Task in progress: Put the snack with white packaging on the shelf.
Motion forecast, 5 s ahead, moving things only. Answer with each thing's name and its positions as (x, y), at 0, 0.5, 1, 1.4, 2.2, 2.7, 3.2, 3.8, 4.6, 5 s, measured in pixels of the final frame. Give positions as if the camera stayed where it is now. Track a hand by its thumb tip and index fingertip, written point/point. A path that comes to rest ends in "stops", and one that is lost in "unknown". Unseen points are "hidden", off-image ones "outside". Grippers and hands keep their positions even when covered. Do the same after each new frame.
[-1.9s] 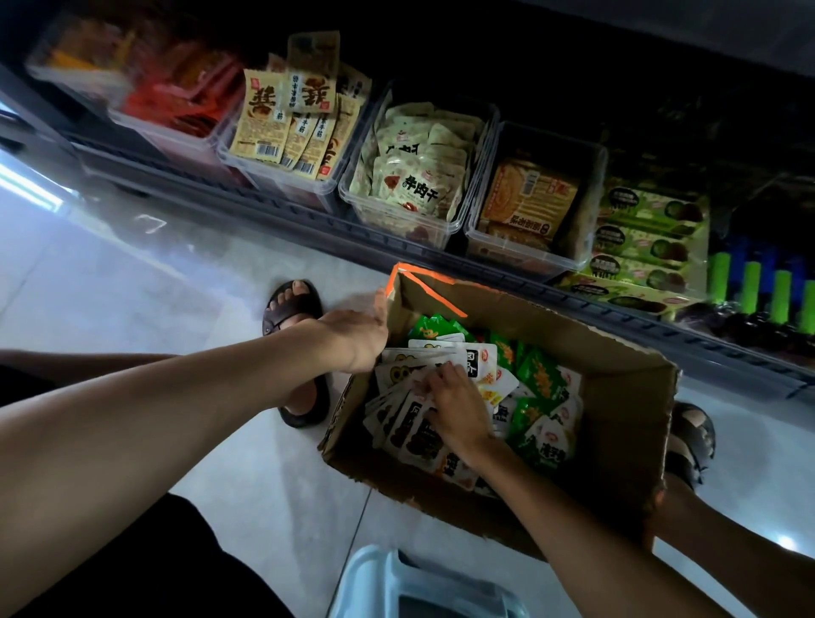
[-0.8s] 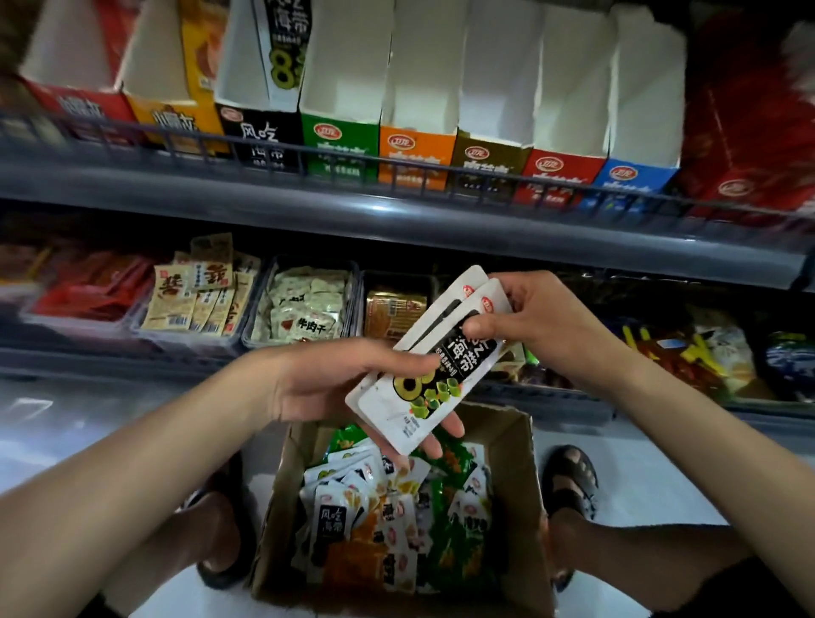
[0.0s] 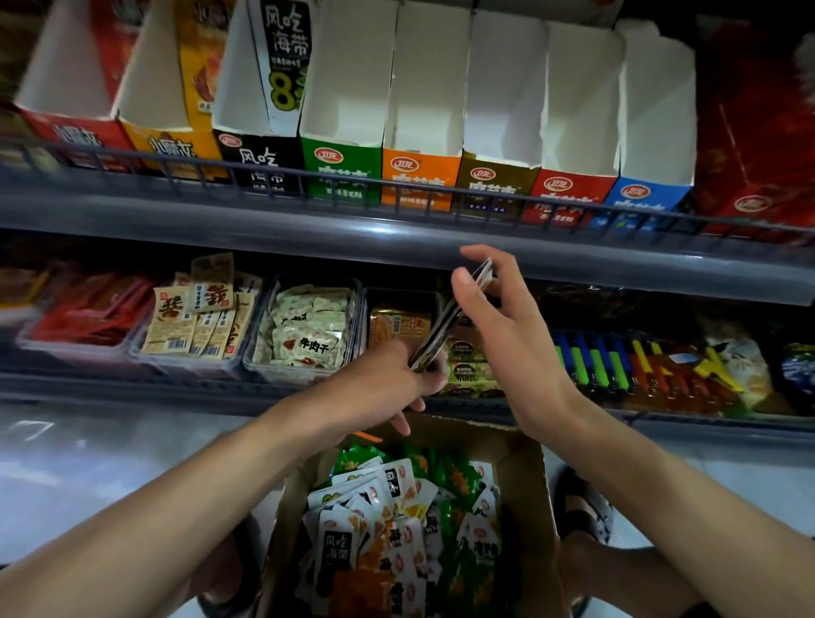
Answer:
white seaweed snack packets: (448, 319) (460, 316) (454, 302) (422, 279) outside (290, 71) (302, 82) (292, 72) hidden hidden
left hand: (455, 369)/(455, 347) (449, 358)/(448, 338) (430, 343)/(412, 355) (403, 329)/(408, 339) (265, 159)/(246, 104) (264, 150)/(250, 110) (267, 147)/(248, 110) (263, 141)/(252, 95) unknown
right hand: (460, 274)/(456, 254) (476, 270)/(478, 251) (460, 272)/(470, 243) (451, 253)/(443, 229) outside (272, 3)/outside (313, 26)/outside (283, 29)/(272, 7) (394, 562)/(388, 552) (357, 534)/(350, 503)

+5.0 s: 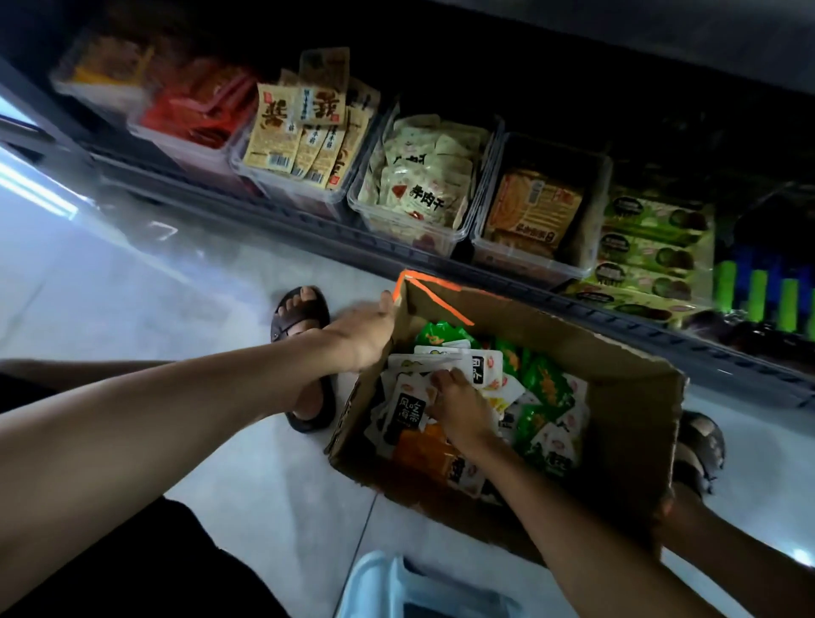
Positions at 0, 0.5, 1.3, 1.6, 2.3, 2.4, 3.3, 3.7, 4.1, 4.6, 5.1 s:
white seaweed snack packets: (409, 410) (405, 401) (755, 279) (793, 250) (800, 204) outside outside hidden hidden outside outside
right hand: (433, 408)/(431, 377) (433, 380)/(435, 389) (803, 191)/(776, 154) outside outside outside outside unknown

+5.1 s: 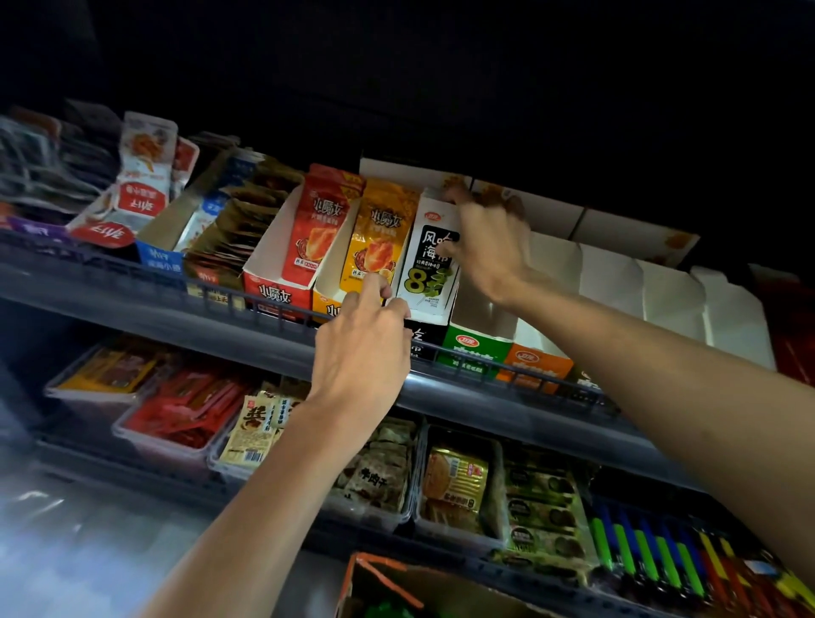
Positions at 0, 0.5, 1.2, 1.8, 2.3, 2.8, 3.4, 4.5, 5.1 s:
white seaweed snack packets: outside outside outside outside outside outside outside (592, 531) (582, 522)
left hand: (410, 319)/(404, 302) (411, 323)/(405, 302) (436, 477)/(434, 468) outside/(338, 602) unknown
right hand: (435, 245)/(450, 198) (441, 250)/(446, 193) (469, 561)/(466, 549) outside outside (439, 612)/outside (580, 554)/(573, 561) (602, 495)/(598, 461) (596, 490)/(598, 467)

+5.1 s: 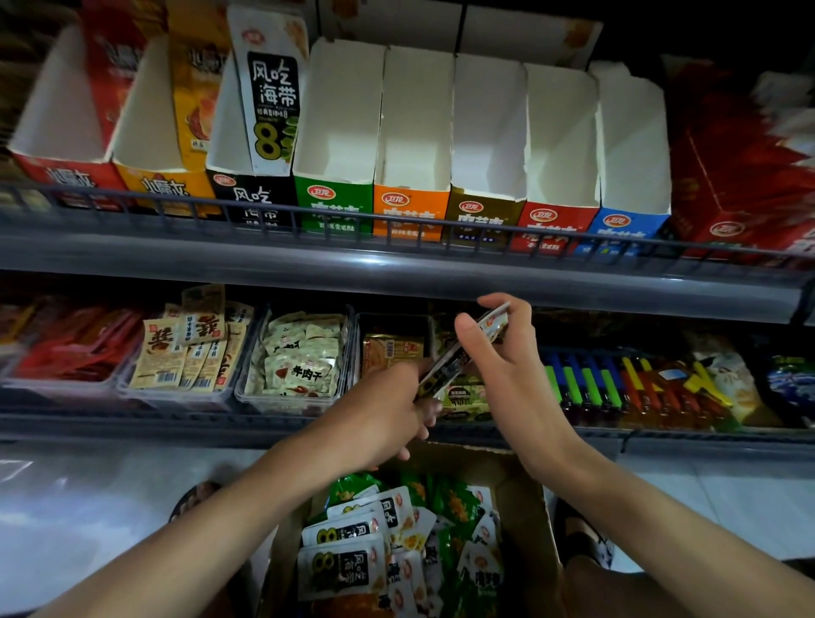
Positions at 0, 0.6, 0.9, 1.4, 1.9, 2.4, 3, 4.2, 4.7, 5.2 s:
white seaweed snack packets: (458, 354) (428, 293) (335, 139) (270, 16) (273, 104) stops
white seaweed snack packets: (341, 570) (341, 570) (341, 570) (341, 570) (341, 570) (341, 570) (341, 570) (338, 567) (357, 496) (421, 462)
left hand: (441, 398)/(444, 365) (420, 341)/(433, 340) (340, 218)/(357, 209) (245, 183)/(231, 146) (241, 182)/(231, 146) (244, 189)/(233, 147) (256, 221)/(252, 177) (273, 499)/(287, 451) (276, 505)/(291, 458) (402, 408)/(414, 426)
right hand: (465, 319)/(475, 299) (462, 265)/(453, 240) (364, 116)/(357, 106) (281, 2)/outside (266, 79)/(290, 48) (289, 99)/(280, 22) (300, 145)/(279, 111) (373, 565)/(359, 530) (379, 500)/(380, 490) (459, 449)/(440, 423)

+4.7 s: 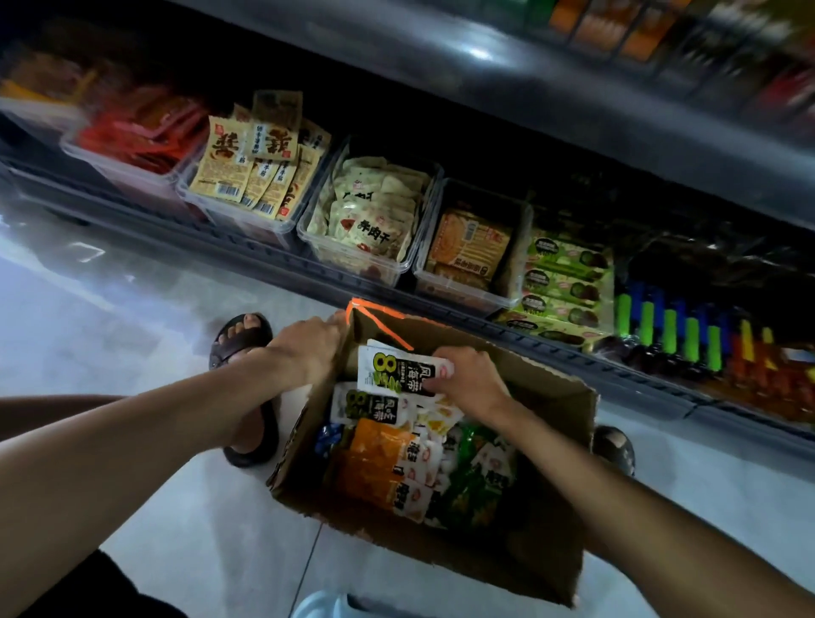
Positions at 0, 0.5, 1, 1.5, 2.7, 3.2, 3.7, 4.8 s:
white seaweed snack packets: (402, 372) (563, 370) (639, 287) (646, 277) (690, 212) hidden hidden outside
left hand: (321, 355)/(342, 317) (533, 285)/(522, 316) (579, 339)/(586, 327) (563, 330)/(571, 291) (600, 289)/(624, 282) (599, 29)/(599, 31) outside outside
right hand: (423, 383)/(426, 374) (582, 359)/(574, 319) (644, 236)/(656, 179) (674, 188)/(660, 171) (682, 194)/(652, 180) outside unknown

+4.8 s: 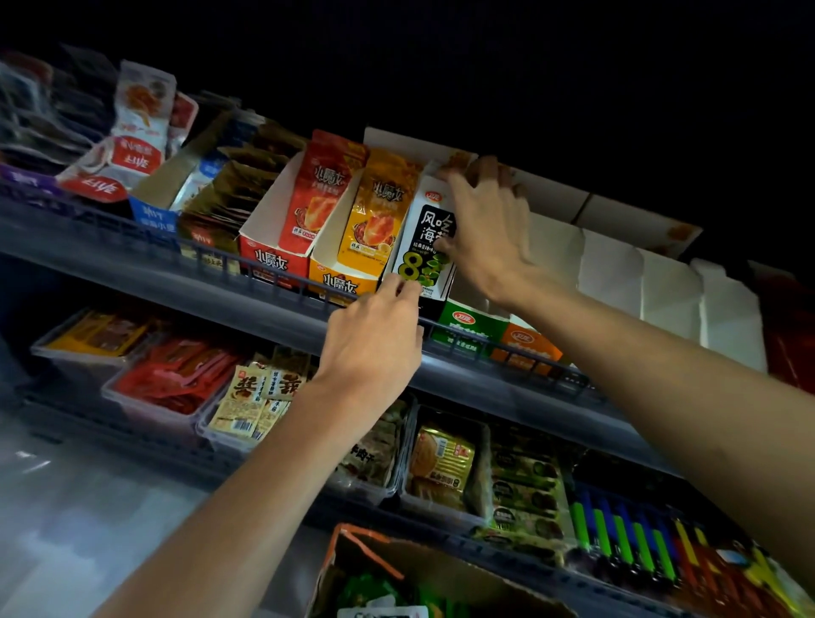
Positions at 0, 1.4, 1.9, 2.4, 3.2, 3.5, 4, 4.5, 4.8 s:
white seaweed snack packets: (382, 613) outside outside (412, 614) (554, 548) (550, 515) (563, 511) (565, 503) (560, 496)
right hand: (435, 243)/(450, 177) outside/(387, 608) outside (434, 581)/(433, 587) (576, 474)/(569, 464) (569, 475)/(571, 445) (568, 479)/(578, 442) (578, 470)/(576, 440) (590, 470)/(569, 449)

